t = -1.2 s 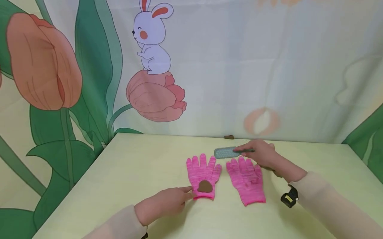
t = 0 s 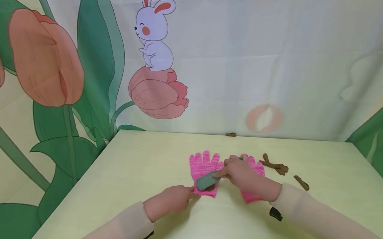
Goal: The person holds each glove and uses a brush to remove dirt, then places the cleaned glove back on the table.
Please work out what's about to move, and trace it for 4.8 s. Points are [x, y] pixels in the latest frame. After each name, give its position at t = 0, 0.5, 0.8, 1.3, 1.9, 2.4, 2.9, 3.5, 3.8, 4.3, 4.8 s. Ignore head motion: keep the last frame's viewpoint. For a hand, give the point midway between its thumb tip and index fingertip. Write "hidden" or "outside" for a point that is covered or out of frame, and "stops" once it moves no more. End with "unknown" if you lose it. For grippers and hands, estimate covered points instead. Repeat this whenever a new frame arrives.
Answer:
grey-green brush: [214, 177] [211, 180] [222, 177] [214, 181] [220, 181] [217, 181] [211, 175] [237, 176] [211, 177] [247, 176] [229, 175]
large brown dirt patch: [208, 187] [209, 189] [210, 187] hidden hidden hidden [210, 185] [211, 184] [211, 187] [225, 180] hidden
right hand: [211, 171] [211, 172] [220, 172] [213, 175] [217, 176] [213, 175] [211, 170] [231, 169] [212, 171] [238, 170] [226, 170]

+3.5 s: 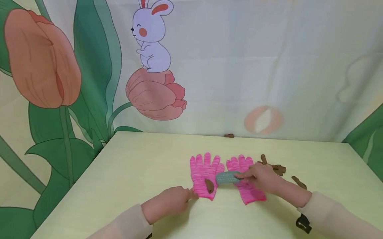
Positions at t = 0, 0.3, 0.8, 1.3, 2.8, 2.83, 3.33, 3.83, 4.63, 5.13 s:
grey-green brush: [235, 177] [209, 178] [245, 177] [227, 176] [252, 144] [253, 144] [267, 140] [262, 160] [266, 162] [261, 160]
pink knit glove: [205, 176] [205, 176] [206, 176] [205, 177] [206, 177] [206, 177] [207, 173] [207, 171] [206, 153] [202, 172]
large brown dirt patch: [209, 185] [209, 189] [223, 181] hidden hidden hidden [241, 141] stops
brown dirt patch: hidden hidden hidden hidden hidden hidden hidden hidden [207, 150] [208, 172]
left hand: [190, 190] [189, 191] [189, 191] [188, 190] [190, 191] [190, 191] [201, 190] [205, 183] [194, 145] [187, 174]
right hand: [229, 170] [210, 173] [236, 171] [224, 171] [243, 143] [244, 142] [258, 140] [255, 156] [258, 159] [254, 157]

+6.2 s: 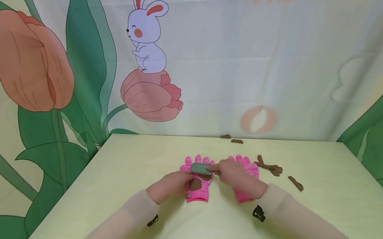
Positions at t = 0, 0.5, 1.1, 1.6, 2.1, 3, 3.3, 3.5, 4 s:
grey-green brush: [208, 169] [218, 166] [219, 165] [223, 170] [225, 177] [228, 174] [209, 176] [221, 183] [237, 175]
right hand: [205, 165] [213, 165] [215, 165] [217, 168] [219, 172] [220, 169] [207, 171] [217, 179] [229, 174]

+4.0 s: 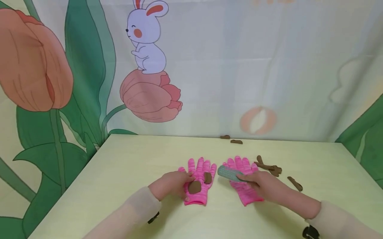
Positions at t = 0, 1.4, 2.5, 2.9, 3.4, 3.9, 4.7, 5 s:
grey-green brush: [237, 176] [234, 181] [233, 158] [240, 149] [232, 163] [208, 177] [210, 182] [222, 182]
pink knit glove: [199, 181] [197, 181] [197, 181] [204, 179] [206, 177] stops
brown dirt patch: [208, 178] [221, 175] [225, 158] [226, 151] stops
brown dirt patch: [194, 187] [194, 187] [194, 187] [200, 185] [203, 182] stops
right hand: [229, 175] [231, 172] [228, 154] [234, 148] [227, 161] [206, 173] [206, 179] [216, 179]

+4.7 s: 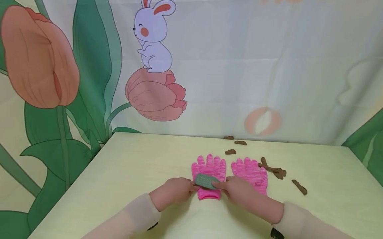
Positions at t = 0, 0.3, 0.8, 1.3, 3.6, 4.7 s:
grey-green brush: [213, 183] [225, 183] [225, 188] [214, 182] [214, 184] [252, 161]
left hand: [192, 183] [192, 183] [191, 183] [193, 184] [189, 188] [203, 189]
right hand: [210, 180] [219, 180] [220, 184] [214, 178] [216, 177] [246, 158]

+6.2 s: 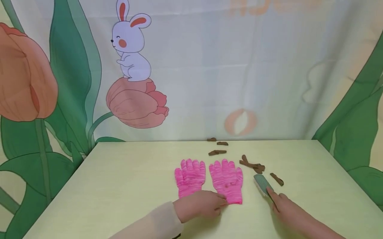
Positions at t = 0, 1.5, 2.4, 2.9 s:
grey-green brush: [266, 191] [250, 176] [253, 168] [250, 173]
left hand: [217, 196] [166, 171] [147, 173] [146, 171]
right hand: [257, 187] [239, 172] [240, 167] [239, 171]

